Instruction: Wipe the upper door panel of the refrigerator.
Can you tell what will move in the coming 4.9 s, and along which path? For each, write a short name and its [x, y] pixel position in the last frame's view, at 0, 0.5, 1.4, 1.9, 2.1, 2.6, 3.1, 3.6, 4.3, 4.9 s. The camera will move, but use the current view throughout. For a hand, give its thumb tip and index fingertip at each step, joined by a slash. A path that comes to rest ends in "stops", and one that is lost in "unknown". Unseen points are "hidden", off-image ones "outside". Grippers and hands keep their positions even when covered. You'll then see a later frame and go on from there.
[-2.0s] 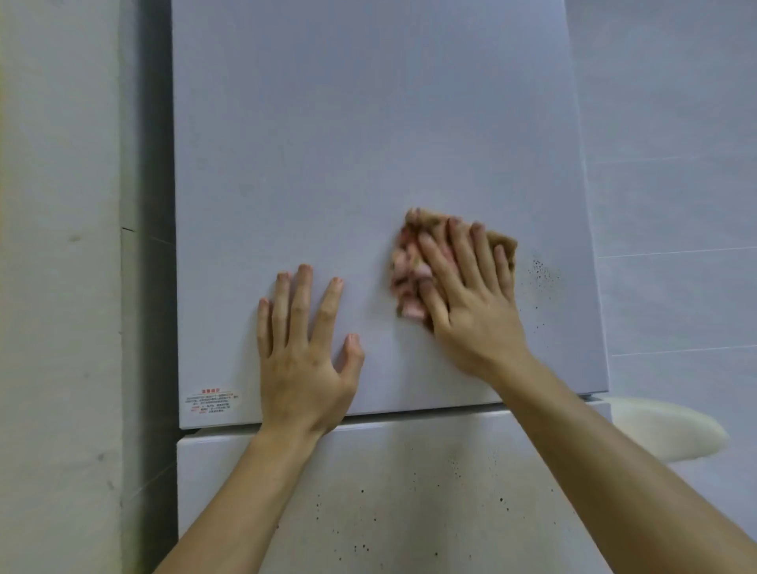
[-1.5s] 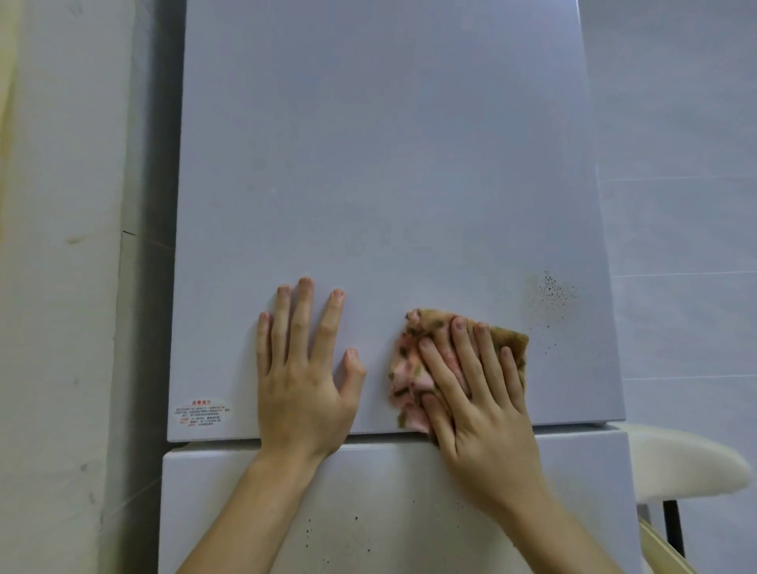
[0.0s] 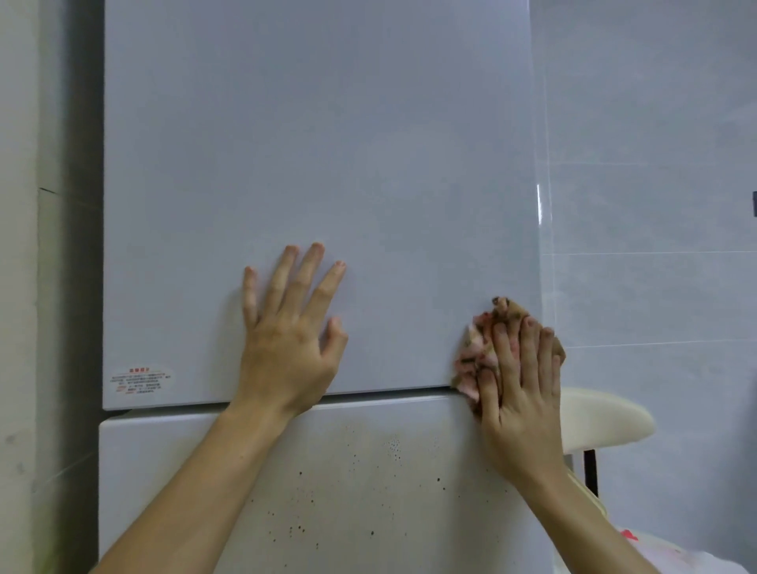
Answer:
pink leaf-patterned cloth: [506, 354] [430, 331] [272, 344] [411, 281] [308, 273] [223, 372] [466, 282] [214, 289] [448, 275] [172, 315]
left hand: [331, 315]/[333, 260] [213, 337]/[222, 281] [147, 350]/[138, 295] [155, 341]/[134, 287] [147, 336]/[132, 286] [145, 335]/[129, 285] [165, 341]/[147, 289] [122, 335]/[107, 286] [173, 335]/[140, 290] [114, 333]/[90, 282]
right hand: [491, 368]/[507, 324] [400, 340]/[425, 299] [266, 360]/[254, 311] [382, 290]/[410, 249] [281, 287]/[299, 243] [214, 388]/[203, 338] [437, 281]/[471, 246] [198, 309]/[200, 254] [422, 272]/[457, 235] [154, 335]/[148, 277]

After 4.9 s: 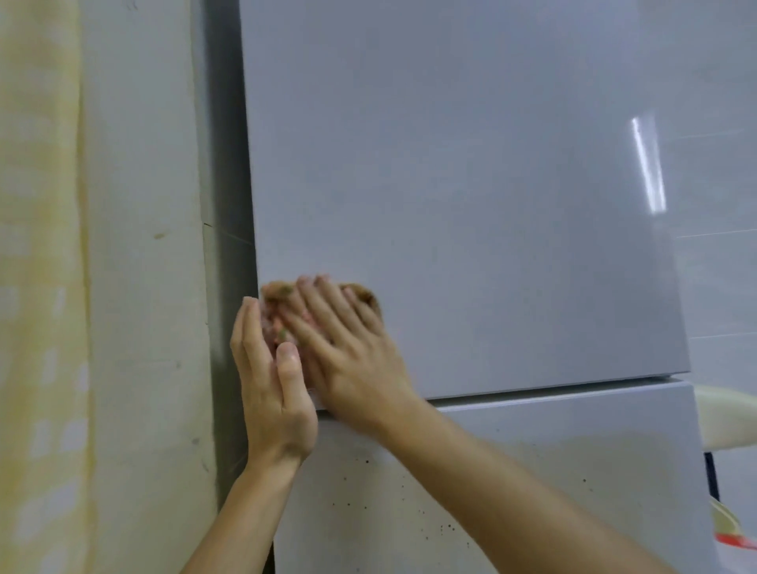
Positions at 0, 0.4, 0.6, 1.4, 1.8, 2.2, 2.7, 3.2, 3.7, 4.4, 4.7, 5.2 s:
pink leaf-patterned cloth: [317, 327] [482, 292] [584, 259] [363, 378] [420, 468] [455, 499] [380, 510] [397, 472] [366, 380] [315, 304] [297, 268] [400, 222]
left hand: [284, 344]/[252, 301] [349, 344]/[325, 298] [348, 341]/[324, 295] [332, 389]/[319, 343] [366, 389]/[379, 386] [431, 489]/[438, 466] [357, 420]/[380, 430] [355, 413]/[333, 361] [335, 331]/[330, 327] [212, 332]/[202, 293] [214, 329]/[196, 288] [301, 326]/[297, 282]
right hand: [304, 345]/[296, 293] [477, 307]/[476, 262] [567, 258]/[593, 217] [351, 368]/[332, 345] [422, 347]/[382, 403] [427, 315]/[388, 378] [450, 384]/[417, 437] [421, 394]/[427, 367] [377, 360]/[403, 321] [266, 324]/[287, 257] [268, 283]/[281, 232] [359, 230]/[382, 179]

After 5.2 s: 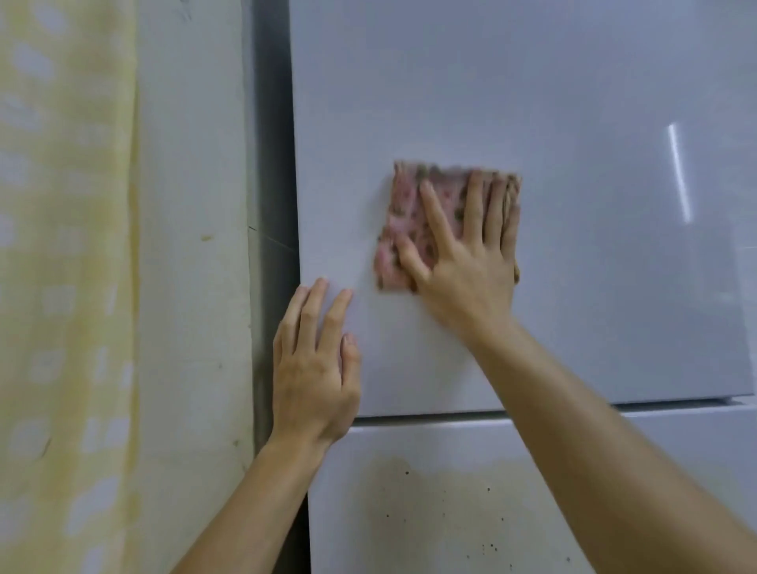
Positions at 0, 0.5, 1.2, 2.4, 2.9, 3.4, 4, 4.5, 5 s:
pink leaf-patterned cloth: [447, 230] [491, 382] [510, 317] [507, 183] [606, 354] [569, 198] [666, 283] [705, 375] [692, 278]
left hand: [345, 332]/[341, 287] [392, 340]/[386, 294] [426, 347]/[404, 296] [439, 320]/[424, 274] [470, 329]/[458, 279] [487, 324]/[467, 277] [489, 326]/[471, 278] [469, 329]/[458, 277] [462, 331]/[449, 274]
right hand: [405, 237]/[430, 185] [469, 395]/[470, 344] [510, 247]/[523, 239] [483, 169]/[500, 120] [578, 341]/[594, 287] [546, 187]/[558, 136] [642, 271]/[656, 224] [684, 371]/[709, 320] [692, 265]/[715, 224]

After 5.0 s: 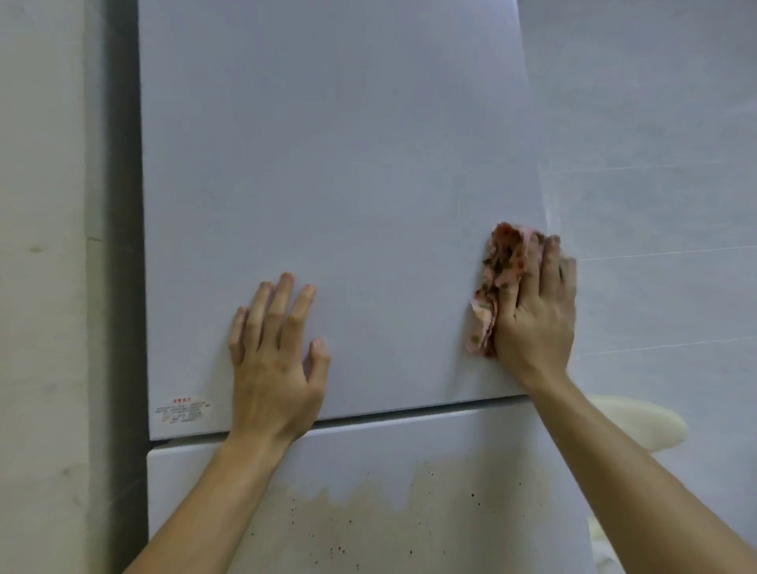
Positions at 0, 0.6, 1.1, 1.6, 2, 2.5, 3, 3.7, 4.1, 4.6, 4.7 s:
pink leaf-patterned cloth: [520, 286] [406, 325] [343, 142] [351, 191] [374, 49] [347, 19] [267, 129] [330, 167] outside [462, 124] [470, 59]
left hand: [313, 339]/[302, 284] [274, 336]/[268, 306] [248, 210]/[247, 191] [255, 158]/[243, 119] [253, 157]/[246, 119] [226, 141]/[230, 108] [207, 89]/[201, 77] [243, 89]/[227, 68] [316, 69]/[307, 46] [316, 81]/[307, 47] [316, 82]/[307, 48]
right hand: [517, 275]/[538, 239] [385, 311]/[406, 270] [321, 122]/[331, 85] [336, 196]/[340, 156] [358, 46]/[375, 14] [331, 15]/outside [239, 140]/[246, 101] [303, 195]/[288, 127] outside [446, 131]/[449, 94] [461, 58]/[473, 26]

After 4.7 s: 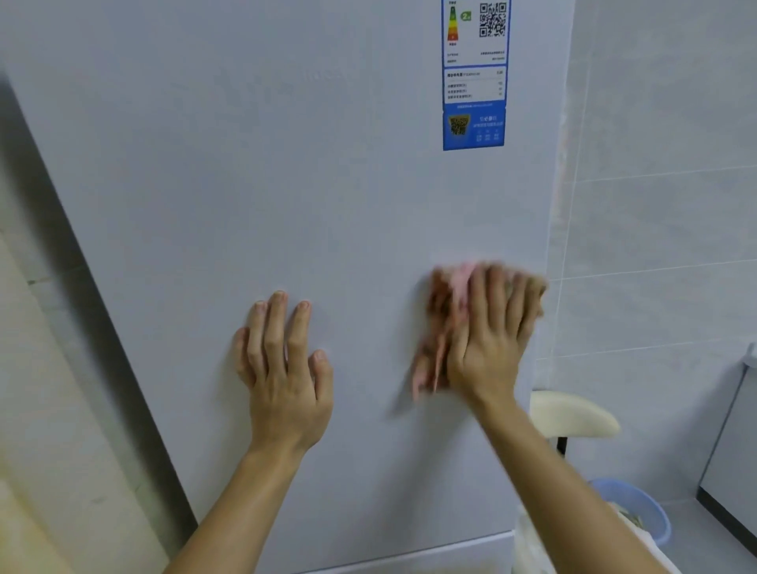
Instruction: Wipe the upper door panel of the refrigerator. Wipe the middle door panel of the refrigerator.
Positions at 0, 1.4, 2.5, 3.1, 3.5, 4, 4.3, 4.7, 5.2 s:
pink leaf-patterned cloth: [475, 322] [260, 450] [329, 514] [449, 476] [270, 562] [322, 563] [313, 572] outside outside
left hand: [309, 348]/[295, 303] [175, 454]/[157, 408] [272, 525]/[262, 484] [244, 543]/[232, 517] [208, 560]/[201, 532] outside/[217, 548] outside/[263, 561] outside outside
right hand: [466, 306]/[486, 264] [249, 445]/[229, 411] [312, 503]/[313, 479] [432, 465]/[463, 458] [258, 554]/[259, 533] [306, 560]/[313, 536] [305, 567]/[306, 541] outside outside

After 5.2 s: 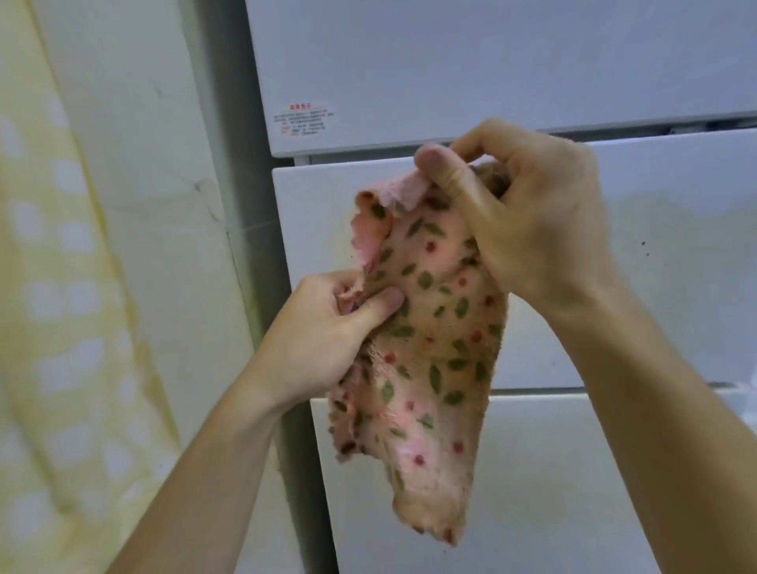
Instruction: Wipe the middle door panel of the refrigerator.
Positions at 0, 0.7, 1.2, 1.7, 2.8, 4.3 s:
pink leaf-patterned cloth: [421, 343] [385, 373] [393, 361] [421, 339] [356, 296] [346, 336]
left hand: [400, 289]/[414, 301] [371, 308]/[383, 307] [334, 302]/[356, 251] [299, 273]/[323, 264] [299, 274]/[274, 243] [236, 271]/[214, 222]
right hand: [423, 141]/[438, 175] [441, 319]/[425, 351] [451, 309]/[445, 288] [416, 262]/[403, 276] [332, 285]/[349, 251] [302, 350]/[295, 325]

